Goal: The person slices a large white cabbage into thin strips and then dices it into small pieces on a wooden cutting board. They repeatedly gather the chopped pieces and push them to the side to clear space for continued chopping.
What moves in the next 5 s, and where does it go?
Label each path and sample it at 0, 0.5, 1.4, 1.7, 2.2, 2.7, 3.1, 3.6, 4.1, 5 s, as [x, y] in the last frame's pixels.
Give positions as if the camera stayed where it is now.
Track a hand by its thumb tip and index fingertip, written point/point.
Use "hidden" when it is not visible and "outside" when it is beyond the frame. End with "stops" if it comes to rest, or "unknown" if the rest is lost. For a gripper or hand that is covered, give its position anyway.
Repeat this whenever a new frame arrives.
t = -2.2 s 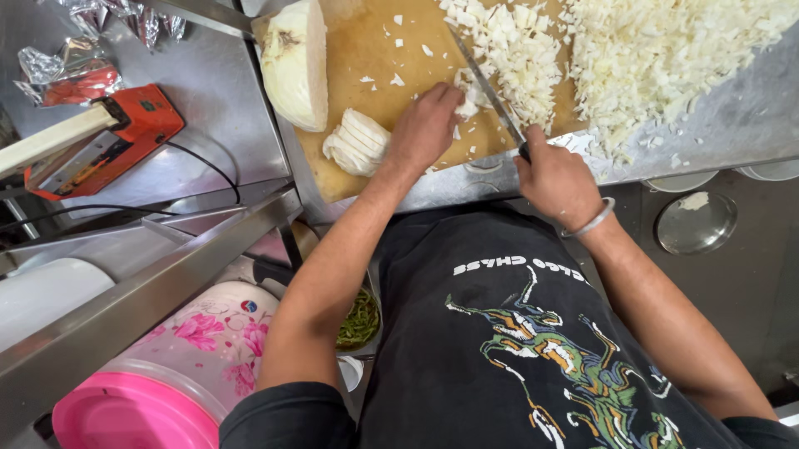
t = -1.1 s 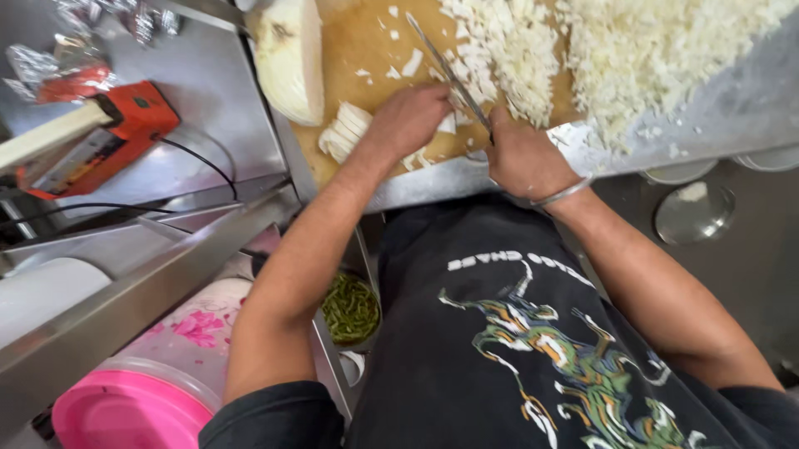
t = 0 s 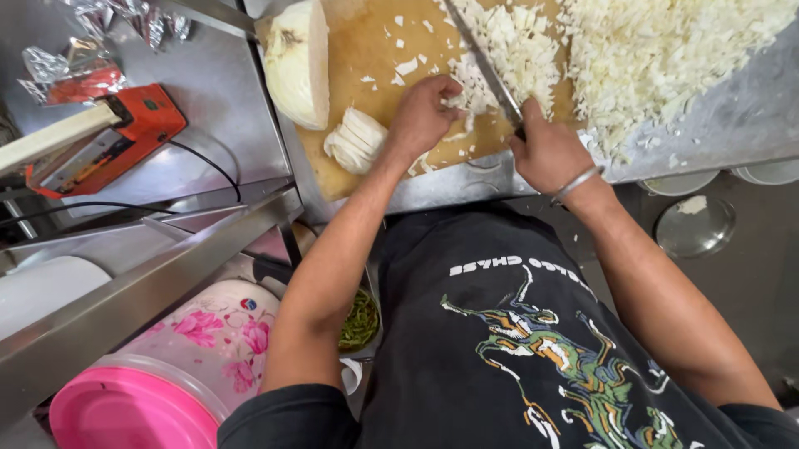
black-handled chef's knife: [496, 85] [470, 97] [530, 88] [543, 91] [480, 112] [470, 136] [464, 121] [509, 130] [618, 83] [616, 194]
small heap of diced cabbage: [512, 56] [511, 52] [510, 64] [512, 62] [512, 62] [512, 62] [512, 62] [570, 50] [672, 1] hidden
left hand: [457, 113]/[452, 94] [442, 118]/[450, 117] [483, 191]/[495, 168] [483, 177]/[495, 163] [456, 123]/[464, 121] [443, 128]/[447, 125] [439, 136]/[452, 130] [474, 40]/[429, 24] outside [458, 188]/[428, 184]
right hand: [509, 139]/[522, 114] [503, 151]/[506, 123] [540, 144]/[560, 116] [551, 155]/[570, 124] [511, 161]/[514, 144] [498, 165]/[497, 144] [494, 167]/[492, 142] [528, 173]/[537, 153] [625, 129]/[640, 107] [647, 212]/[645, 198]

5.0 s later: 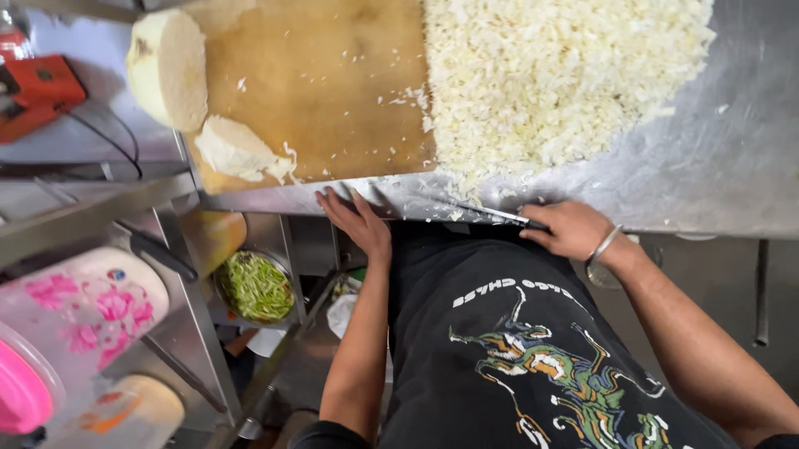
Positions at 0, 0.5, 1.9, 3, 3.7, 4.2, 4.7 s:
black-handled chef's knife: [497, 215] [573, 224] [645, 140] [490, 107] [494, 119] [487, 121] [483, 125]
small sliced cabbage wedge: [235, 148] [235, 148] [235, 148] [235, 148] [310, 121] [410, 107] [414, 56]
left hand: [355, 195]/[329, 188] [469, 174]/[431, 165] [621, 196]/[663, 153] [286, 129]/[331, 86] [286, 147]/[321, 109] [404, 140]/[416, 86] [410, 81]/[424, 28]
right hand: [521, 234]/[523, 221] [613, 239]/[606, 223] [671, 176]/[646, 178] [505, 151]/[510, 148] [504, 161]/[507, 157] [496, 174]/[496, 168] [479, 175]/[497, 161]

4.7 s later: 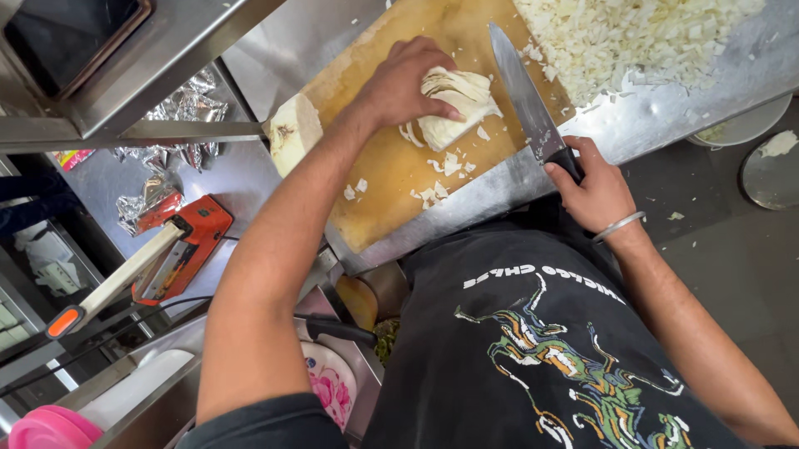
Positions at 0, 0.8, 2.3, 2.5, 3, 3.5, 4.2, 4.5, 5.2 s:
black-handled chef's knife: [537, 122] [521, 118] [487, 129] [481, 107] [484, 127] [478, 127] [472, 126] [464, 128] [498, 100]
small sliced cabbage wedge: [452, 106] [450, 109] [437, 93] [435, 92] [428, 98] [426, 102] [426, 113] [425, 118] [418, 120]
left hand: [454, 120]/[449, 71] [455, 155]/[441, 82] [462, 144]/[458, 126] [455, 145]/[448, 126] [454, 139]/[448, 126] [453, 140]/[443, 130] [450, 138]/[440, 128] [451, 138]/[441, 130] [422, 104]/[417, 95]
right hand: [553, 169]/[566, 148] [532, 168]/[550, 149] [502, 167]/[512, 147] [511, 161]/[523, 140] [517, 179]/[525, 146] [506, 179]/[514, 155] [505, 176]/[516, 152] [491, 163]/[492, 138] [520, 150]/[533, 120]

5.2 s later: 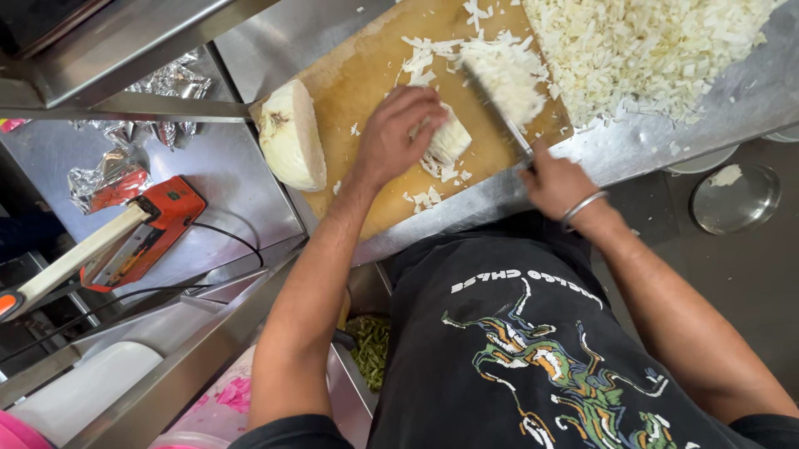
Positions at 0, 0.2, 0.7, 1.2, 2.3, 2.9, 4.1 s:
black-handled chef's knife: [507, 122] [547, 99] [566, 93] [529, 116] [538, 123] [524, 120] [587, 121]
small sliced cabbage wedge: [446, 136] [462, 143] stops
bunch of loose cabbage strips: [422, 60] [425, 65] [431, 76] [427, 92] [426, 88] [429, 98] [499, 31]
left hand: [442, 118]/[439, 108] [420, 98]/[420, 51] [424, 98]/[429, 60] [427, 112]/[423, 82] [426, 113]/[427, 58] [428, 121]/[417, 75] [512, 11]/outside
right hand: [522, 174]/[537, 146] [549, 153]/[570, 129] [568, 144]/[590, 126] [536, 167]/[556, 145] [541, 169]/[559, 145] [532, 165]/[552, 145] [570, 147]/[585, 132]

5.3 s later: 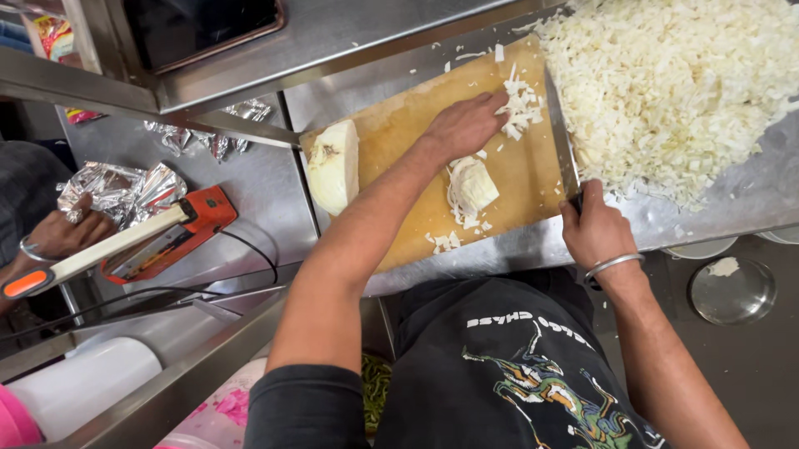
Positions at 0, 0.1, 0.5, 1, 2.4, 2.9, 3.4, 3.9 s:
black-handled chef's knife: [567, 160] [550, 144] [549, 150] [533, 162] [493, 148] [557, 146] [551, 145] [525, 138]
bunch of loose cabbage strips: [519, 105] [519, 107] [534, 113] [528, 107] [494, 110] [502, 111] [510, 124] [494, 121]
left hand: [494, 127]/[495, 120] [501, 121]/[498, 120] [526, 117]/[531, 111] [521, 103]/[528, 102] [445, 136]/[452, 135] [476, 126]/[475, 111] [480, 123]/[480, 112] [465, 134]/[477, 133]
right hand: [563, 205]/[584, 193] [554, 205]/[571, 194] [544, 190]/[561, 183] [539, 178]/[549, 162] [522, 185]/[526, 171] [559, 193]/[577, 180] [556, 175]/[572, 156] [538, 191]/[549, 176]

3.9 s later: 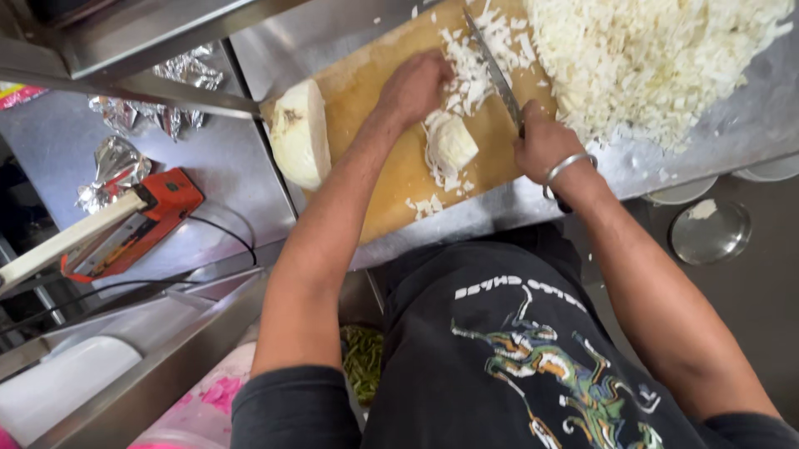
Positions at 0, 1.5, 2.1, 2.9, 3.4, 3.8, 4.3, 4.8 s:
black-handled chef's knife: [503, 87] [539, 121] [522, 142] [499, 149] [497, 143] [494, 142] [492, 148] [485, 156]
small sliced cabbage wedge: [451, 143] [481, 122] [484, 115] [481, 128] [482, 127] [479, 124] [475, 121] [471, 125]
left hand: [438, 88]/[452, 85] [460, 153]/[504, 86] [473, 143]/[471, 137] [472, 152]/[471, 142] [474, 148]/[472, 141] [471, 147]/[470, 139] [461, 146]/[471, 140] [457, 145]/[469, 140]
right hand: [519, 146]/[531, 129] [542, 168]/[563, 146] [529, 195]/[543, 179] [516, 195]/[522, 174] [514, 196]/[522, 175] [511, 196]/[519, 175] [511, 201]/[520, 182] [504, 198]/[512, 180]

